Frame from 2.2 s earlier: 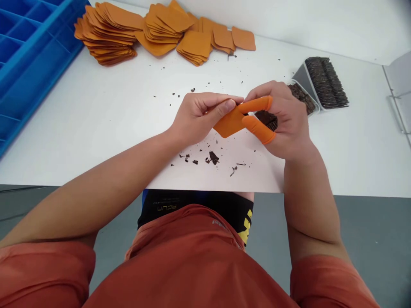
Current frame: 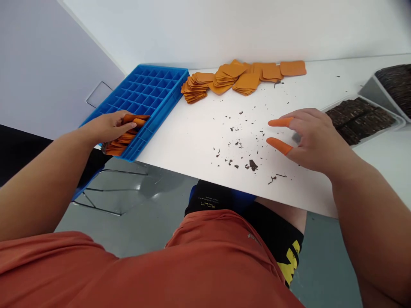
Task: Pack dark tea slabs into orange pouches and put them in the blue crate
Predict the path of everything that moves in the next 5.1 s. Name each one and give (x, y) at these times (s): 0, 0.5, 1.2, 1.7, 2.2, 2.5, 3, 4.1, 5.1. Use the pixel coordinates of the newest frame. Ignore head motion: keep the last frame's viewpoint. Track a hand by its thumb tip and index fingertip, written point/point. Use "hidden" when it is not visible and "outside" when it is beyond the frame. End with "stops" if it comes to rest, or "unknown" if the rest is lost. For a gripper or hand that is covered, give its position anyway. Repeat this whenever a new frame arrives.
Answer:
orange pouch: (203, 77) (203, 77) (203, 77) (203, 77) (203, 77) (203, 77) (203, 77) (193, 76) (276, 125)
left hand: (137, 128)/(132, 117) (146, 126)/(135, 128) (131, 125)/(138, 128) unknown
right hand: (272, 140)/(270, 127) (275, 137)/(271, 127) (273, 139)/(270, 128) (276, 138)/(271, 130) (276, 138)/(269, 128) (276, 136)/(269, 129) (290, 122)/(282, 121) (285, 127)/(281, 126) (272, 129)/(290, 132)

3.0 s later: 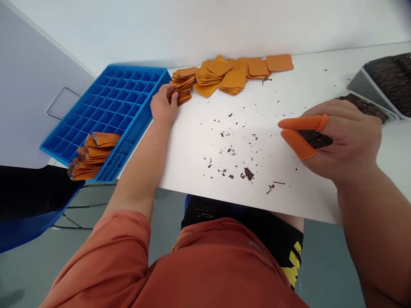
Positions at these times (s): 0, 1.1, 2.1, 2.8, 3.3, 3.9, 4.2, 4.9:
orange pouch: (184, 74) (170, 79) (270, 130) (271, 141) (266, 136) (261, 129) (260, 127) (268, 140)
dark tea slab: hidden hidden hidden hidden hidden (353, 106) (321, 102) (267, 148)
left hand: (179, 92)/(174, 88) (158, 77)/(151, 66) (283, 157)/(280, 104) (289, 141)/(282, 132) (292, 158)/(275, 127) (285, 153)/(269, 123) (287, 148)/(266, 124) (278, 166)/(277, 140)
right hand: (287, 130)/(278, 129) (281, 135)/(277, 134) (267, 137)/(287, 140) (271, 135)/(289, 123) unknown

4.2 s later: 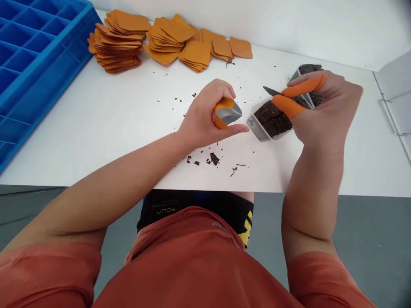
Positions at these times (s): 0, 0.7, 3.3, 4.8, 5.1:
orange pouch: (225, 113) (229, 128) outside outside outside
dark tea slab: (275, 92) (232, 133) hidden hidden hidden
left hand: (250, 133)/(231, 109) (241, 151)/(240, 126) outside (33, 136)/outside (33, 138)/outside
right hand: (279, 102)/(280, 96) (233, 136)/(238, 131) (235, 150)/(238, 125) unknown

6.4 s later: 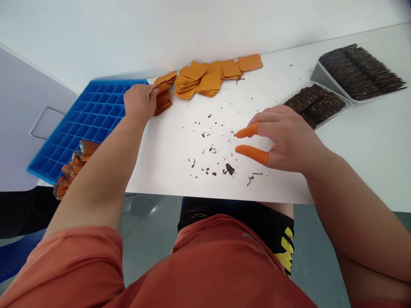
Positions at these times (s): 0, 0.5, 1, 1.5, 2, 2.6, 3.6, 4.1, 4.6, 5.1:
orange pouch: (165, 79) (145, 95) (143, 97) (223, 117) (241, 140) (242, 133) (248, 135) (251, 138) (253, 142) (254, 143)
orange pouch: hidden (158, 96) (158, 96) (170, 109) stops
left hand: (164, 92)/(156, 90) (150, 93)/(146, 89) (147, 93)/(142, 95) (207, 115)/(203, 116) (261, 156)/(251, 120) (257, 139)/(243, 124) (251, 144)/(245, 138) (254, 150)/(249, 140) (255, 154)/(249, 144) (255, 157)/(251, 144)
right hand: (237, 148)/(239, 140) (244, 137)/(241, 142) (250, 137)/(241, 141) (240, 130)/(243, 102) (232, 134)/(256, 144) (251, 132)/(244, 113) (276, 134)/(278, 113) (293, 133)/(300, 121) (295, 129)/(295, 125) (311, 121)/(307, 123)

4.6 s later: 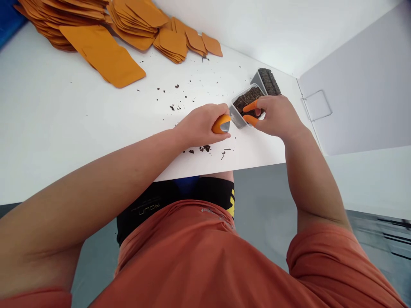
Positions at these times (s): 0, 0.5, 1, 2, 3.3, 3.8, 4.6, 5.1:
dark tea slab: hidden hidden (249, 117) (234, 116) (229, 117) (227, 115) hidden hidden
left hand: (226, 134)/(222, 124) (224, 137)/(222, 125) (224, 138)/(222, 128) (228, 131)/(222, 120) (223, 135)/(228, 118) (217, 138)/(229, 120) stops
right hand: (249, 117)/(246, 114) (257, 113)/(253, 115) (252, 121)/(245, 124) (236, 115)/(233, 115) (235, 119)/(235, 119) (232, 121)/(231, 112) (231, 134)/(224, 118) (227, 141)/(220, 124)

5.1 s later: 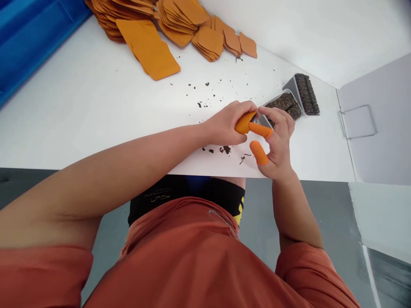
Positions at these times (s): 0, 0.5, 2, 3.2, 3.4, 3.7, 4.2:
orange pouch: (245, 122) (246, 124) (235, 115) outside outside outside outside
left hand: (237, 138)/(255, 123) (239, 139)/(254, 125) (251, 110)/(242, 112) unknown
right hand: (252, 145)/(247, 126) (256, 142)/(249, 124) (253, 118)/(260, 120) (233, 136)/(235, 119) (230, 138)/(230, 121) (228, 138)/(228, 124) (226, 139)/(224, 124)

